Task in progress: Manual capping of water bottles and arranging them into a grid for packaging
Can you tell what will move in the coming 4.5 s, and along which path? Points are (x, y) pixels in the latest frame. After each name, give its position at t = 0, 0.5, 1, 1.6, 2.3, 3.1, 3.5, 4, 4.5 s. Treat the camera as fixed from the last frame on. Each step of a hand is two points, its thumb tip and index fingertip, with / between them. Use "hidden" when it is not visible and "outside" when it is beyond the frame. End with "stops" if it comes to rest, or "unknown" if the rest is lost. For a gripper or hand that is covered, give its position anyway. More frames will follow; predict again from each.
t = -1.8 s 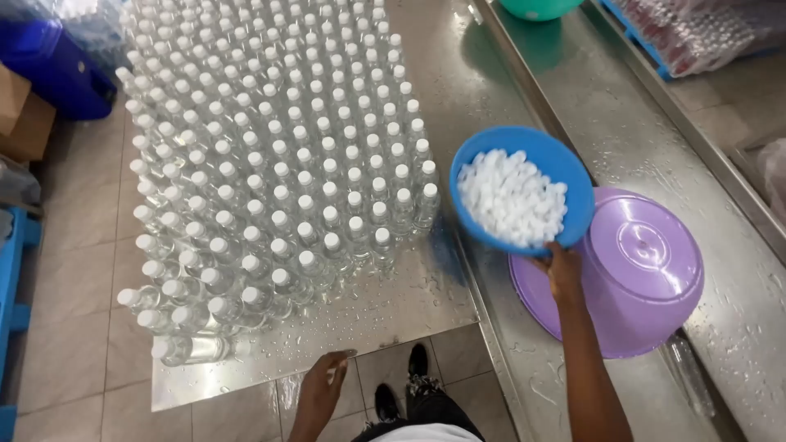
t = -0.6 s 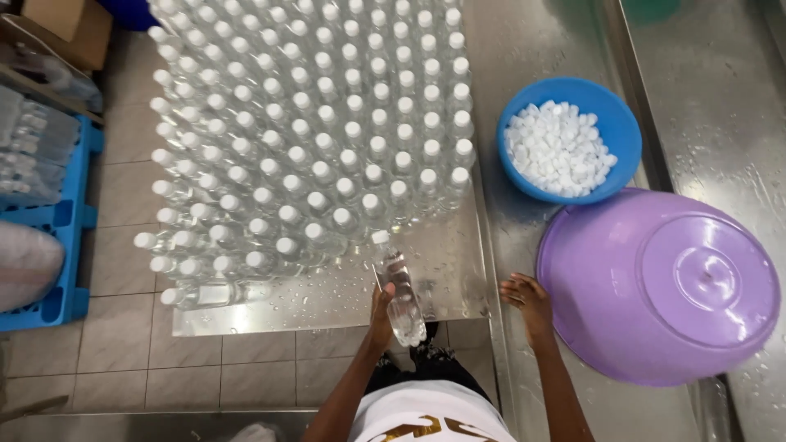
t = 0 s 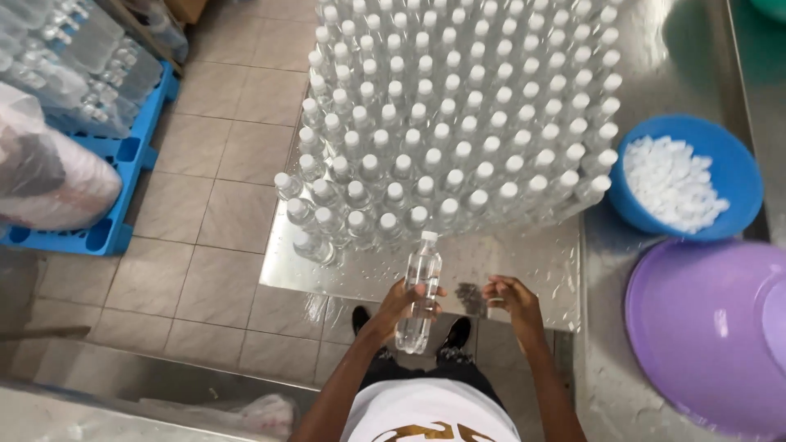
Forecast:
clear water bottle with white cap: (419, 295) (418, 282) (451, 267) (495, 237) (486, 304) (490, 335) (527, 341) (582, 319) (584, 303)
left hand: (422, 286)/(434, 279) (429, 281)/(441, 276) (461, 270)/(469, 260) (493, 272)/(506, 229) (484, 331)/(494, 294) (482, 347)/(484, 364) (536, 366)/(544, 332) (568, 338)/(587, 304) (436, 288)/(434, 268)
right hand: (499, 283)/(489, 278) (497, 340)/(492, 331) (515, 341)/(510, 333) (588, 298)/(578, 290) (522, 305)/(512, 321) (545, 366)/(548, 355) (556, 356)/(564, 365) (596, 321)/(607, 316) (600, 311)/(617, 299)

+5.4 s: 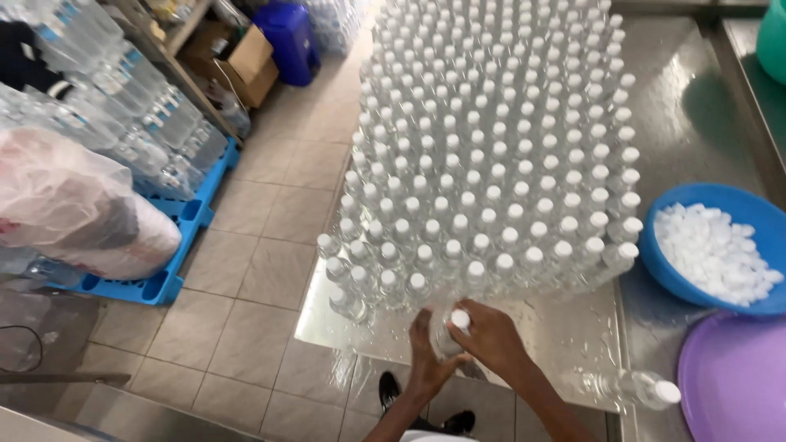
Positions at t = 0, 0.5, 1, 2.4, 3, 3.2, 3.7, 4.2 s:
clear water bottle with white cap: (451, 334) (502, 341) (516, 338) (505, 378) (518, 397) (533, 401) (597, 390) (610, 386)
left hand: (472, 357)/(427, 310) (521, 351)/(515, 342) (534, 351)/(526, 341) (501, 402)/(512, 365) (520, 409)/(534, 425) (515, 408)/(537, 385) (575, 420)/(582, 370) (592, 407)/(596, 367)
right hand: (449, 325)/(455, 318) (611, 365)/(600, 364) (596, 390)/(585, 381) (557, 352)/(580, 380) (594, 383)/(598, 419) (574, 410)/(562, 418) (597, 390)/(605, 382) (618, 401)/(628, 377)

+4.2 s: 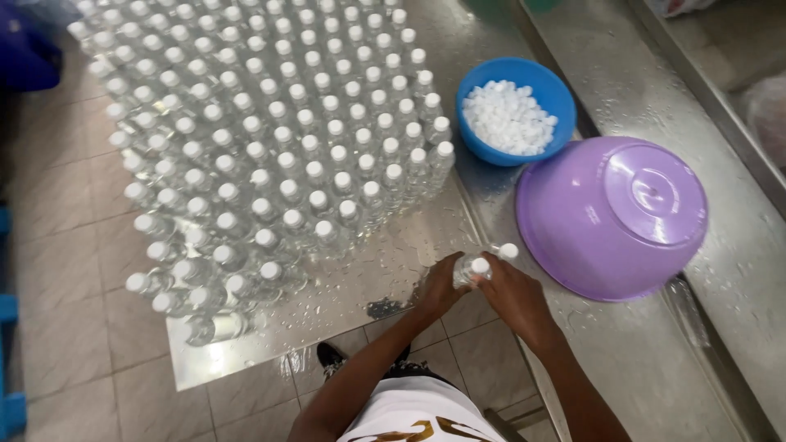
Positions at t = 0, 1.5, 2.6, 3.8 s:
clear water bottle with white cap: (329, 239) (382, 255) (392, 289) (378, 313)
left hand: (472, 286)/(464, 252) (407, 286)/(391, 257) (385, 316)/(380, 271) (380, 331)/(391, 315)
right hand: (479, 278)/(482, 253) (450, 234)/(442, 218) (420, 267)/(441, 292) (428, 264)/(440, 275)

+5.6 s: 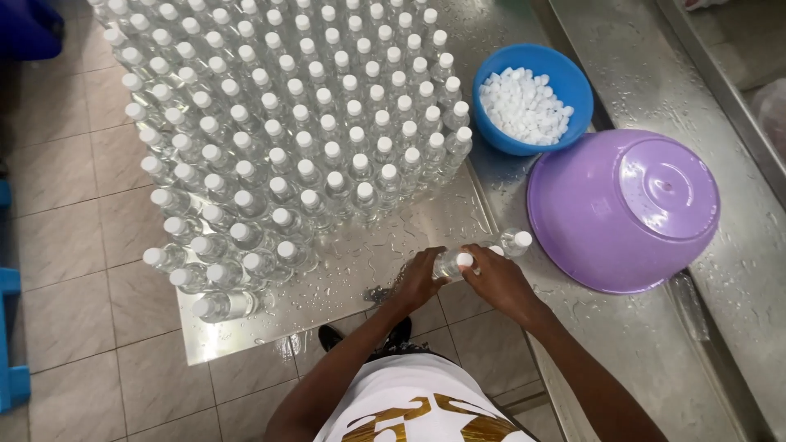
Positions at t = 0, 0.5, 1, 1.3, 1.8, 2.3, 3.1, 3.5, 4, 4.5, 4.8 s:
clear water bottle with white cap: (366, 204) (366, 204) (353, 258) (378, 264) (388, 261) (370, 237) (382, 287) (381, 295) (369, 313) (363, 359) (378, 317)
left hand: (449, 280)/(446, 248) (401, 277)/(394, 251) (375, 281)/(332, 236) (402, 276)/(392, 248) (407, 266)/(398, 249) (399, 266)/(378, 229) (375, 316)/(375, 265) (369, 326)/(377, 272) (358, 347)/(378, 309) (349, 347)/(400, 366) (372, 331)/(405, 332)
right hand: (462, 266)/(461, 250) (367, 203)/(379, 181) (353, 240)/(364, 229) (395, 217)/(406, 195) (454, 245)/(453, 234) (434, 241)/(432, 226) (407, 253)/(440, 272) (419, 292)/(417, 270) (417, 309)/(416, 279) (416, 375)/(425, 332) (441, 266)/(440, 290)

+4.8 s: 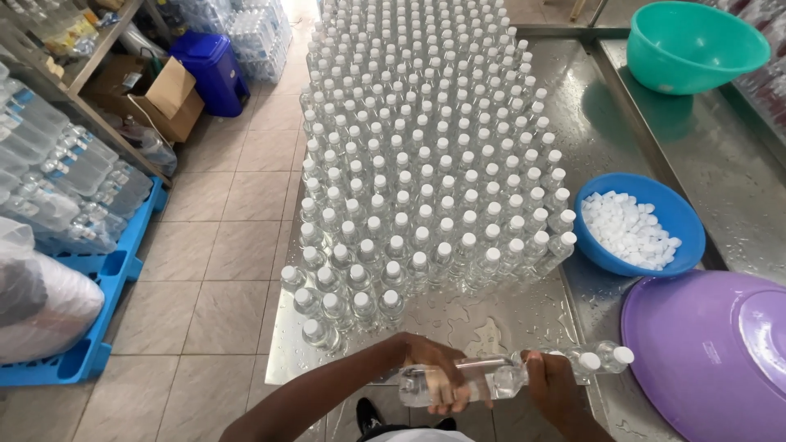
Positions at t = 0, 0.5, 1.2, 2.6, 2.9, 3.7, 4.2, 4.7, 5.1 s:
clear water bottle with white cap: (464, 382) (471, 374) (502, 363) (508, 362) stops
clear water bottle with white cap: (392, 308) (392, 308) (392, 308) (350, 323) (333, 286) (309, 215) (287, 213) (311, 211) (304, 203)
left hand: (461, 391)/(489, 405) (465, 370)/(491, 354) (508, 384)/(507, 346) (275, 328)/(323, 269) (319, 283)/(351, 298) (291, 205)/(330, 221) (254, 228)/(298, 217) (313, 196)/(321, 223) (298, 188)/(321, 218)
right hand: (534, 352)/(526, 378) (511, 371)/(509, 391) (513, 363)/(518, 353) (354, 324)/(369, 312) (359, 246)/(389, 230) (320, 300)/(333, 299) (289, 194)/(310, 180) (301, 252)/(327, 246) (305, 252)/(331, 249)

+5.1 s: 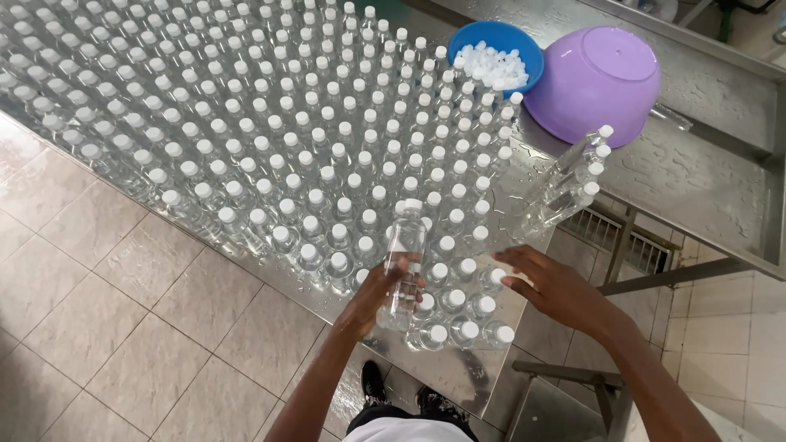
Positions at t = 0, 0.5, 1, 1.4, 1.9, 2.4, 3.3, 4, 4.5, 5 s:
clear water bottle with white cap: (402, 266) (423, 308) (439, 354) (472, 353) (561, 332) (613, 293) (572, 224) stops
clear water bottle with white cap: (491, 280) (491, 280) (491, 280) (491, 280) (491, 280) (491, 280) (491, 280) (497, 278) (523, 323) (433, 317)
left hand: (405, 258)/(419, 261) (435, 353)/(436, 300) (414, 392)/(442, 367) (463, 371)/(481, 354) (568, 348)/(573, 353) (594, 297)/(598, 276) (494, 362)/(467, 329) (494, 346)/(484, 316) (546, 396)/(511, 297) (462, 332)/(447, 308)
right hand: (501, 282)/(494, 260) (468, 278)/(462, 254) (481, 353)/(482, 324) (536, 311)/(532, 305) (568, 248)/(564, 268) unknown

